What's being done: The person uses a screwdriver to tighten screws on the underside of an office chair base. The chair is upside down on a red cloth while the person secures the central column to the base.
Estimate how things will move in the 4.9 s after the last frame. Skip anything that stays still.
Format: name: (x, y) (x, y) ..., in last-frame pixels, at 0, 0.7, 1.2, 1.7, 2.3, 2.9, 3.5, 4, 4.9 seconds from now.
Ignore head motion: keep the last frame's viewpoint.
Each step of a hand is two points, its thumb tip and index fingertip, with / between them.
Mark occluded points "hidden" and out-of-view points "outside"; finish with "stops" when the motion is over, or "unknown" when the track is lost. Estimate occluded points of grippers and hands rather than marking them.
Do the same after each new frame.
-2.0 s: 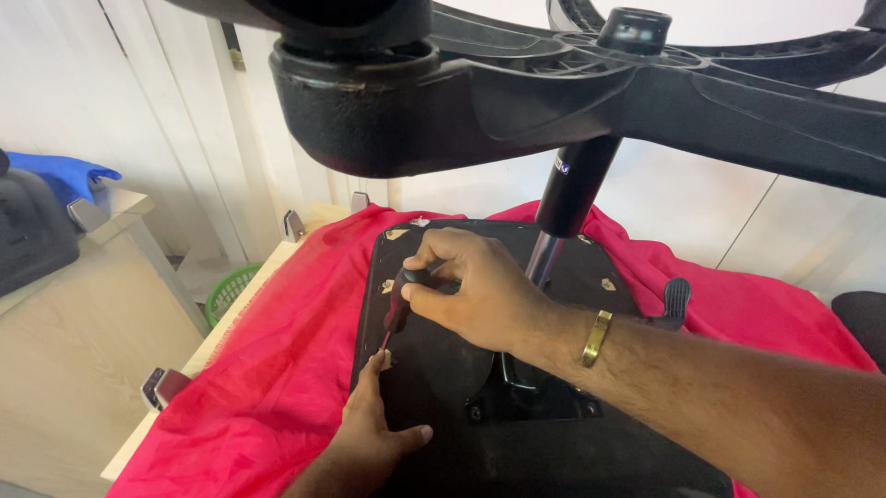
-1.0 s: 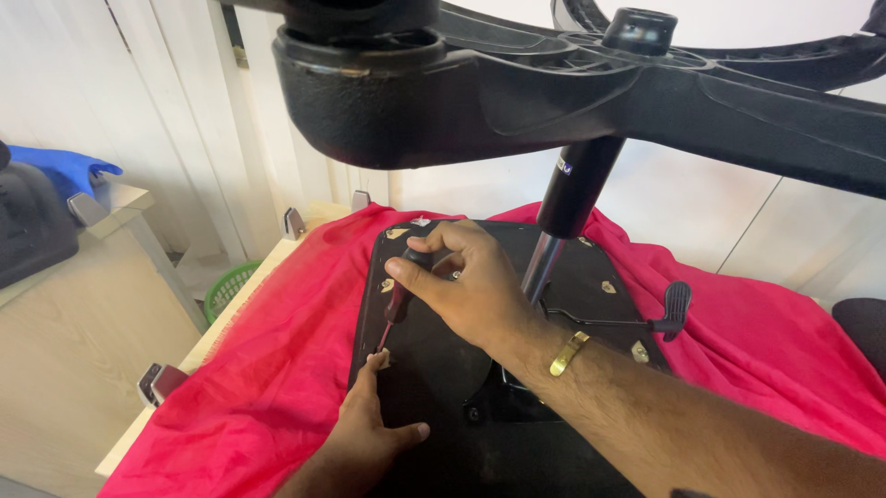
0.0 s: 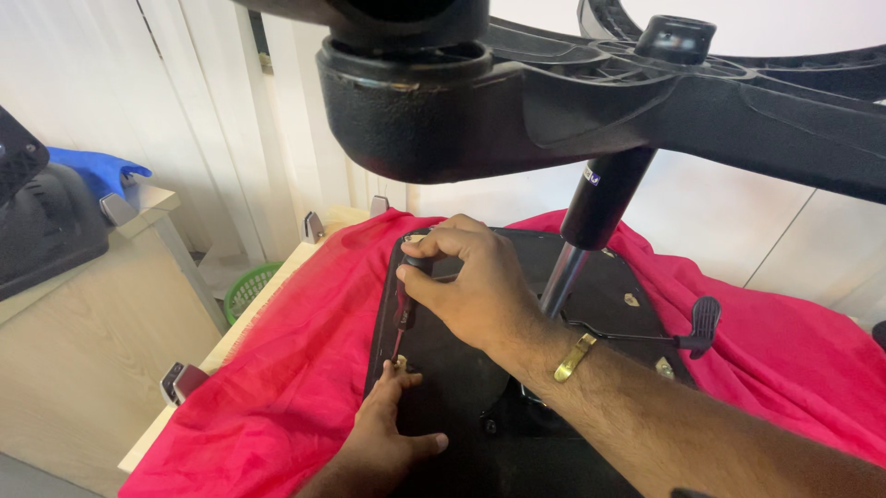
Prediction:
red and black screwdriver: (406, 304) (402, 305) (407, 306) (400, 301) (403, 305) (388, 308) (394, 308) (409, 307) (413, 304)
left hand: (440, 448)/(420, 378) (444, 452)/(427, 392) stops
right hand: (404, 275)/(412, 260) (391, 276)/(396, 253) (393, 277)/(400, 253) (397, 278)/(390, 241) (393, 271)/(398, 251) (360, 294)/(368, 276) (375, 289)/(373, 271) (398, 283)/(400, 267) (411, 276)/(413, 251)

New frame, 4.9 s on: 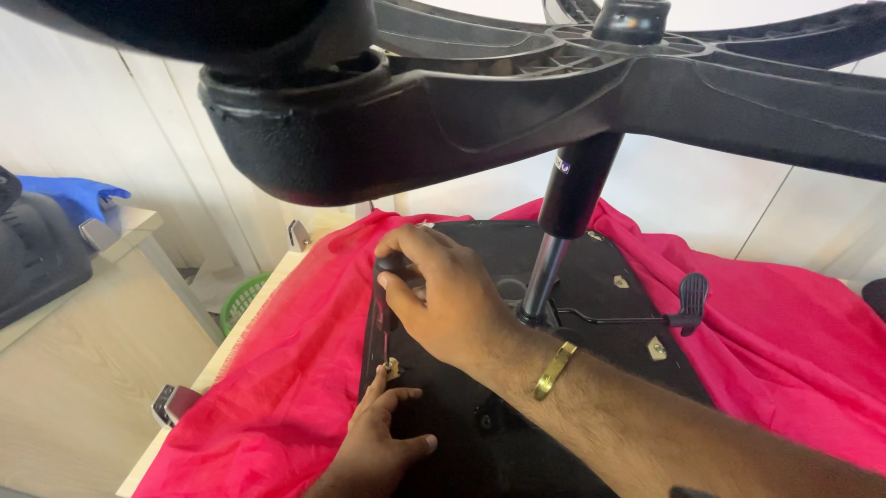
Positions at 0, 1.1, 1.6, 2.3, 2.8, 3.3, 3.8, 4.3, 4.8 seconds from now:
right hand: (383, 278)/(384, 253) (374, 285)/(384, 273) (369, 286)/(382, 273) (363, 283)/(378, 272) (359, 277)/(381, 268) (373, 281)/(386, 265) (375, 282)/(383, 258) (368, 279)/(389, 265) (351, 279)/(373, 270)

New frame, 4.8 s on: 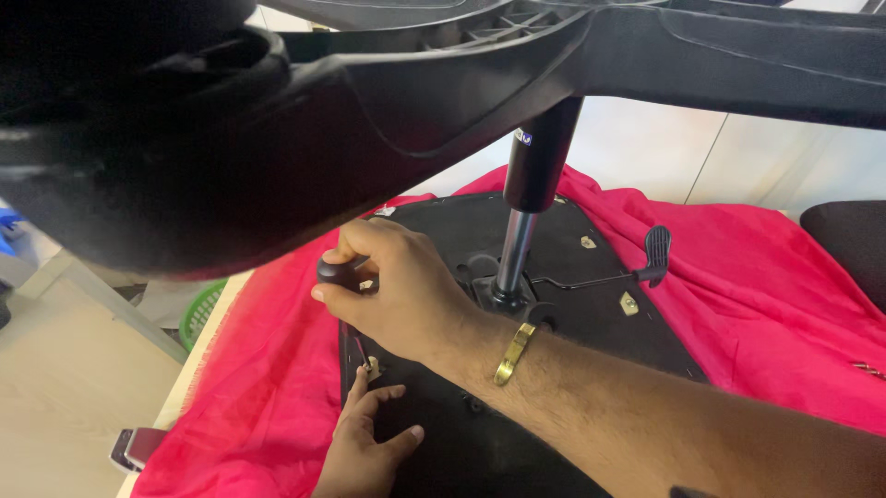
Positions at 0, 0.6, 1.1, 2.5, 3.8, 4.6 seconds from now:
red and black screwdriver: (347, 307) (343, 309) (346, 307) (359, 308) (367, 301) (367, 309)
right hand: (318, 287)/(341, 275) (316, 296)/(338, 279) (318, 292)/(342, 274) (348, 277)/(355, 261) (361, 264)/(374, 258) (367, 283)/(374, 251)

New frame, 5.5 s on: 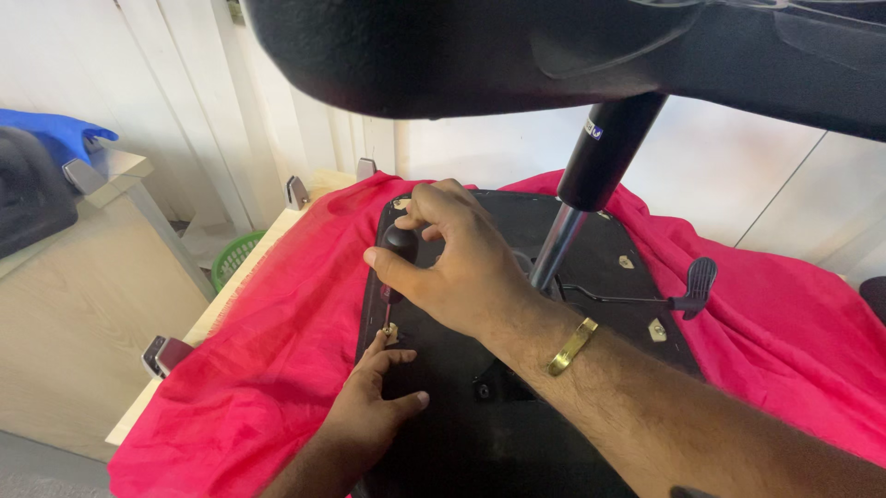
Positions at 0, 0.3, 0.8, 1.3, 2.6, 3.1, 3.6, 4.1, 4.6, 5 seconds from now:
red and black screwdriver: (393, 279) (387, 277) (393, 272) (401, 270) (385, 269) (391, 265) (404, 265) stops
right hand: (375, 257)/(402, 237) (368, 251)/(396, 239) (383, 252)/(401, 231) (404, 246)/(418, 229) (375, 241)/(386, 210) (387, 238)/(392, 212) (409, 241)/(413, 216) (403, 239)/(407, 216) (393, 248)/(395, 224) (385, 231)/(396, 220)

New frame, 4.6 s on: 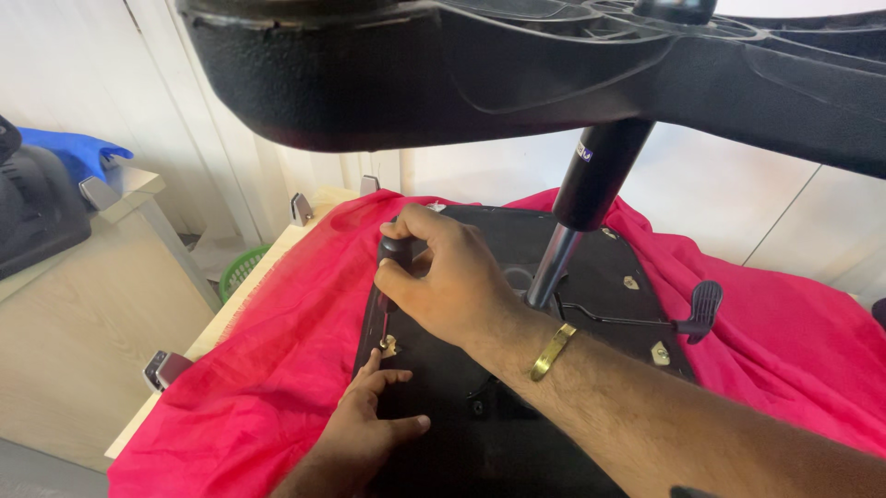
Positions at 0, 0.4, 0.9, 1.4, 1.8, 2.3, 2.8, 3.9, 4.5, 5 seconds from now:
left hand: (429, 420)/(418, 374) (427, 428)/(403, 376) (433, 418)/(411, 371) (424, 417)/(414, 374) (416, 417)/(412, 375) (400, 339)/(394, 329) (398, 319)/(382, 324) (410, 300)/(386, 313) (418, 304)/(388, 301) (412, 296)/(392, 283)
right hand: (382, 269)/(384, 245) (374, 252)/(387, 241) (374, 257)/(379, 231) (364, 262)/(371, 237) (362, 260)/(371, 232) (364, 257)/(362, 233) (363, 257)/(364, 230) (358, 258)/(372, 238) (372, 257)/(387, 237) (377, 258)/(385, 229)

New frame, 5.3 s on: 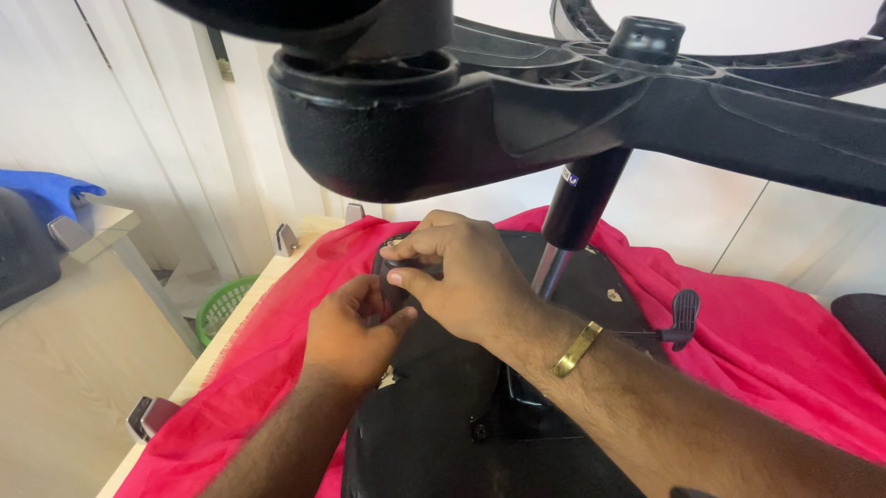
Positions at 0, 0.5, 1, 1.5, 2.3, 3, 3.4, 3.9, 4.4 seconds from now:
left hand: (411, 318)/(383, 314) (409, 312)/(390, 292) (394, 314)/(383, 307) (401, 320)/(377, 308) (400, 319)/(369, 317) (397, 328)/(387, 308) (403, 327)/(377, 324) (393, 322)/(380, 314) (394, 324)/(376, 319)
right hand: (391, 277)/(387, 256) (374, 283)/(380, 263) (369, 282)/(372, 263) (372, 277)/(382, 261) (364, 280)/(373, 264) (363, 281)/(379, 270) (362, 275)/(372, 261) (373, 275)/(379, 246) (357, 286)/(373, 266)

